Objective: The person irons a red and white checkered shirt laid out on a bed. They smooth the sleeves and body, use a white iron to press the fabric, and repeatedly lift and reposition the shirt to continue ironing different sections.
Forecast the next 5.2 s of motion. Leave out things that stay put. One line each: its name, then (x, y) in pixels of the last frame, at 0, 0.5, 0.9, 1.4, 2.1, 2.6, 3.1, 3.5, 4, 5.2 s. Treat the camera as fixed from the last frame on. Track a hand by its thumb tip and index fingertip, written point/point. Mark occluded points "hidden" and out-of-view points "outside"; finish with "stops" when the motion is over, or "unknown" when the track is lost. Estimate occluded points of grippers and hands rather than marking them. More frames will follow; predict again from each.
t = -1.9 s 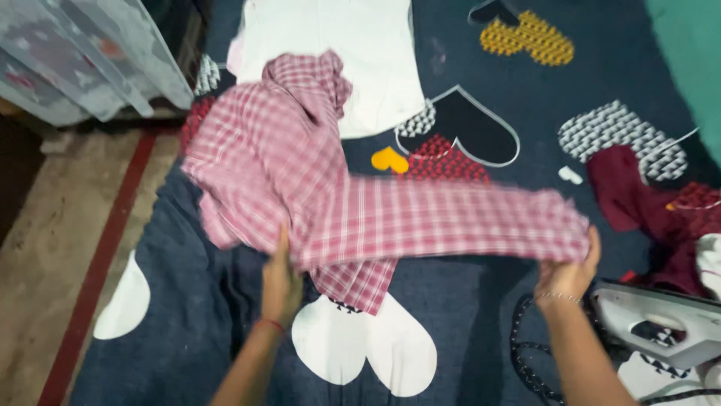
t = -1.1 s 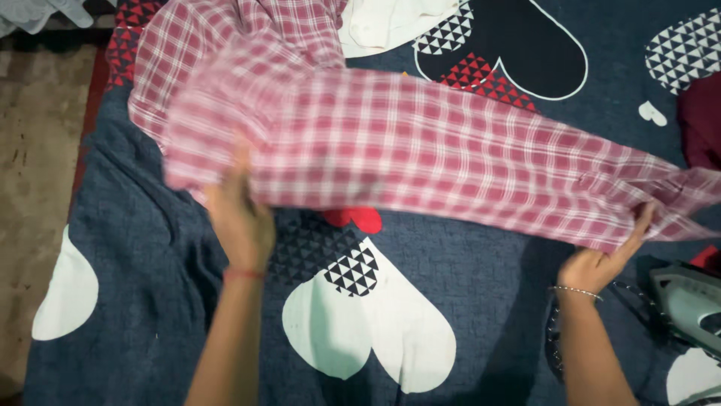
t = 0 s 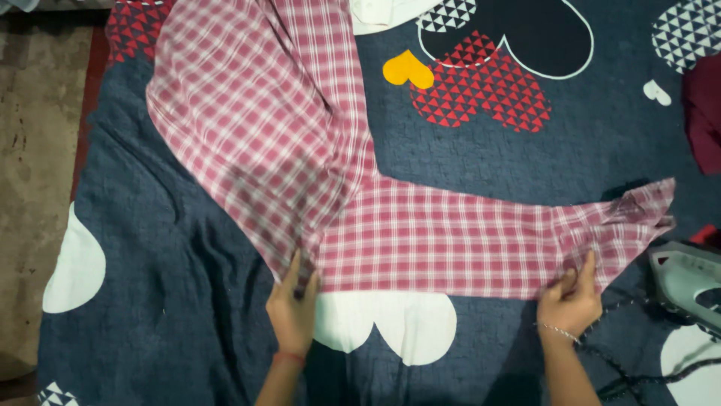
red and white checkered shirt: (315, 169) (325, 181) (349, 164) (372, 177) (436, 169) (429, 164) (423, 166) (393, 173) (317, 168) (317, 168)
white electric iron: (691, 284) (691, 284) (691, 284) (691, 284) (691, 284) outside outside outside outside (590, 269)
left hand: (317, 275)/(296, 250) (361, 269)/(362, 244) (390, 256)/(361, 218) (535, 257)/(537, 225) outside/(702, 209) outside/(713, 222) outside outside (540, 265)/(527, 221) (503, 264)/(489, 219)
right hand: (569, 273)/(591, 252) (458, 279)/(515, 261) (545, 262)/(577, 231) (600, 285)/(638, 260) (655, 282)/(701, 292) outside outside outside outside (612, 261)/(631, 263)

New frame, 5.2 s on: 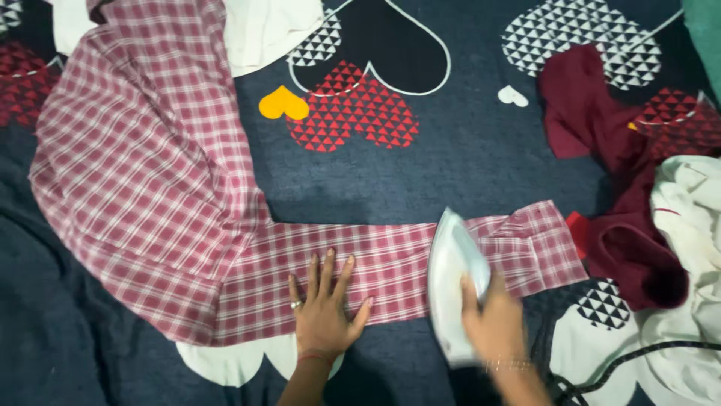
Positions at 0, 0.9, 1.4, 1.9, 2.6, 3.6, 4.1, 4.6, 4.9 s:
white electric iron: (457, 288) (454, 243) (401, 250) (363, 303) (284, 269) (214, 358) (284, 337) (330, 295) (402, 273)
left hand: (370, 298)/(353, 254) (384, 233)/(377, 221) (272, 296)/(250, 260) (283, 294)/(260, 260) (208, 326)/(194, 296) (136, 341)/(111, 328) (236, 296)/(223, 263) (251, 302)/(235, 262) (253, 299)/(236, 259)
right hand: (467, 280)/(491, 277) (463, 224)/(480, 239) (406, 236)/(420, 246) (360, 296)/(383, 307) (275, 249)/(303, 268) (206, 363)/(244, 343) (282, 336)/(319, 321) (330, 282)/(363, 275) (408, 259)/(440, 259)

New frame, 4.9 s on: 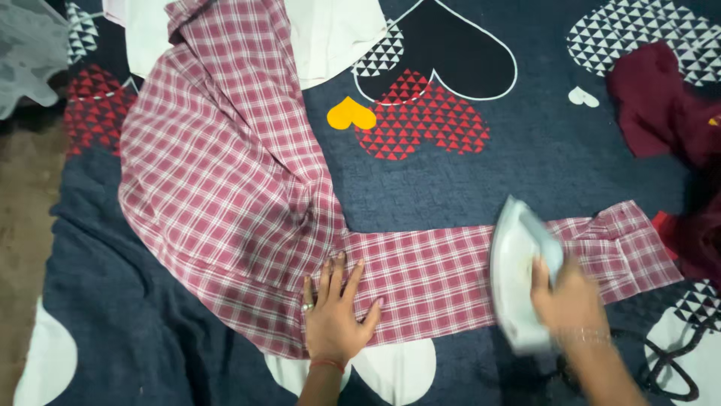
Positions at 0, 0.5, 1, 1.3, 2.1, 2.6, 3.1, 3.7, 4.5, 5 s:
red and white checkered shirt: (282, 220) (282, 220) (282, 220) (282, 220) (282, 220) (282, 220) (282, 220) (282, 220) (271, 222) (227, 214)
white electric iron: (524, 276) (593, 303) (655, 329) (691, 245) outside outside outside outside stops
left hand: (377, 302)/(359, 262) (385, 297)/(367, 257) (443, 283)/(416, 247) (453, 280)/(423, 244) (448, 282)/(430, 252) (463, 291)/(444, 258) (467, 287)/(445, 256) (472, 282)/(448, 249) (244, 331)/(248, 299) outside
right hand: (535, 261)/(564, 262) (602, 295)/(631, 295) (659, 317)/(685, 320) (707, 229)/outside outside outside outside (700, 242)/outside (568, 278)/(550, 246) outside

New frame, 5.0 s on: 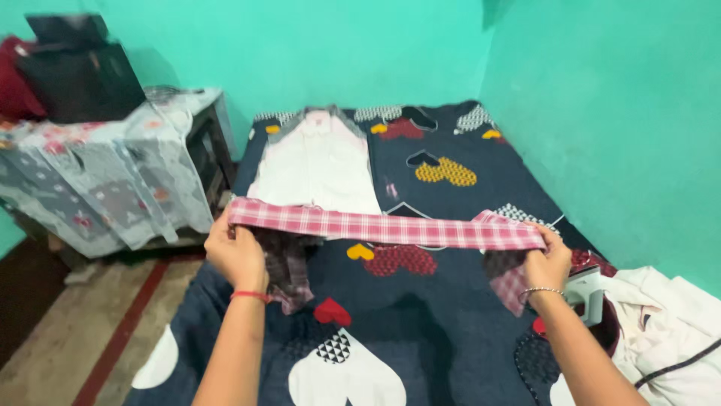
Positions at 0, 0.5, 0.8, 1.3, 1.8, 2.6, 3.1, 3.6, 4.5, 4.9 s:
red and white checkered shirt: (310, 231) (230, 194) (252, 243) (276, 331) (275, 319) (261, 324) stops
white electric iron: (584, 295) (584, 295) (584, 295) (584, 295) (584, 295) (584, 295) (584, 295) (591, 279) (489, 300) (463, 325)
left hand: (237, 215)/(234, 201) (92, 48)/(56, 17) (196, 159)/(198, 143) (256, 275)/(255, 270) (265, 273)/(256, 261) (378, 315)/(373, 290) (385, 320)/(374, 294) (404, 327)/(392, 300) (409, 323)/(396, 298) (399, 322)/(391, 297)
right hand: (529, 242)/(527, 221) (555, 231)/(540, 223) (529, 283)/(541, 289) (488, 349)/(506, 345) (488, 298)/(515, 310) (383, 321)/(386, 300) (475, 322)/(510, 307) (589, 298)/(604, 301) (484, 269)/(499, 284) (459, 302)/(474, 316)

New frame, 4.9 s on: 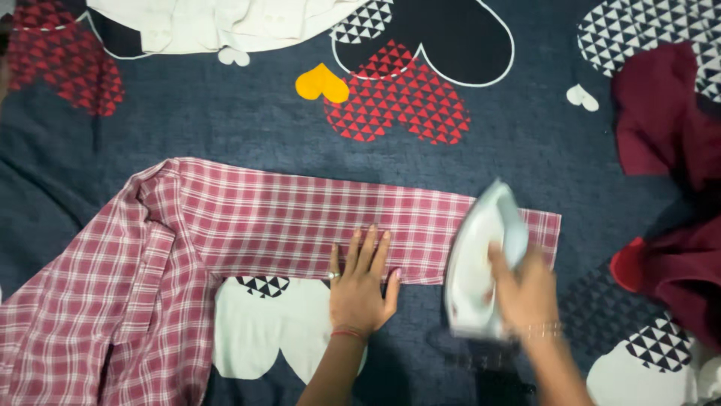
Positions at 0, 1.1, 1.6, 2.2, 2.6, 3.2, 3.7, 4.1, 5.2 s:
white electric iron: (487, 262) (361, 314) (328, 301) (279, 306) (213, 244) (220, 257) (255, 223) (319, 229) (441, 229)
left hand: (394, 272)/(385, 233) (376, 316)/(375, 305) (333, 299)/(335, 291) (260, 296)/(270, 292) (186, 226)/(206, 232) (190, 241)/(206, 246) (234, 213)/(248, 223) (308, 224)/(315, 233) (461, 215)/(457, 229)
right hand: (492, 251)/(509, 265) (433, 238)/(461, 206) (392, 243)/(419, 208) (322, 266)/(351, 218) (324, 267)/(353, 219) (331, 257)/(354, 215) (348, 255)/(356, 218) (358, 254)/(369, 223) (514, 273)/(543, 239)

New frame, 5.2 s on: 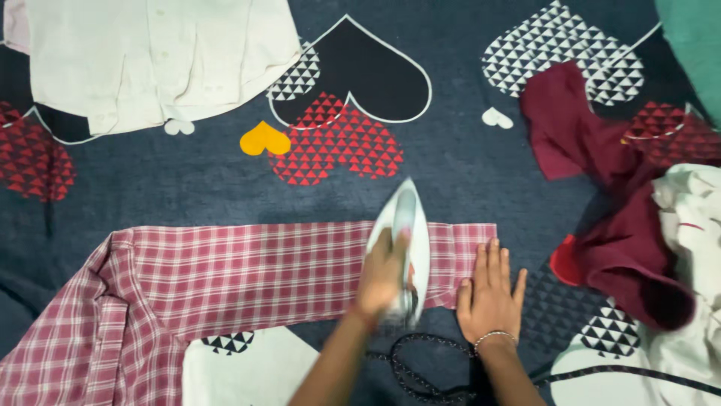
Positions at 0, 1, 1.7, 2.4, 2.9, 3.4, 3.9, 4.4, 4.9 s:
red and white checkered shirt: (158, 316) (158, 316) (158, 316) (158, 316) (169, 335) (163, 348) (107, 395) (26, 339) outside
white electric iron: (400, 250) (459, 184) (551, 252) (588, 241) stops
left hand: (403, 235)/(406, 249) (513, 191)/(495, 172) (580, 314)/(584, 291) (324, 318)/(308, 293) (108, 281)/(95, 250) (116, 298)/(113, 299) outside outside/(31, 277) unknown
right hand: (466, 283)/(486, 246) (533, 365)/(539, 318) (609, 295)/(616, 264) (403, 329)/(405, 298) (332, 308)/(334, 274) (371, 270)/(376, 242) (420, 236)/(435, 215) (442, 246)/(438, 186) (536, 71)/(562, 8)

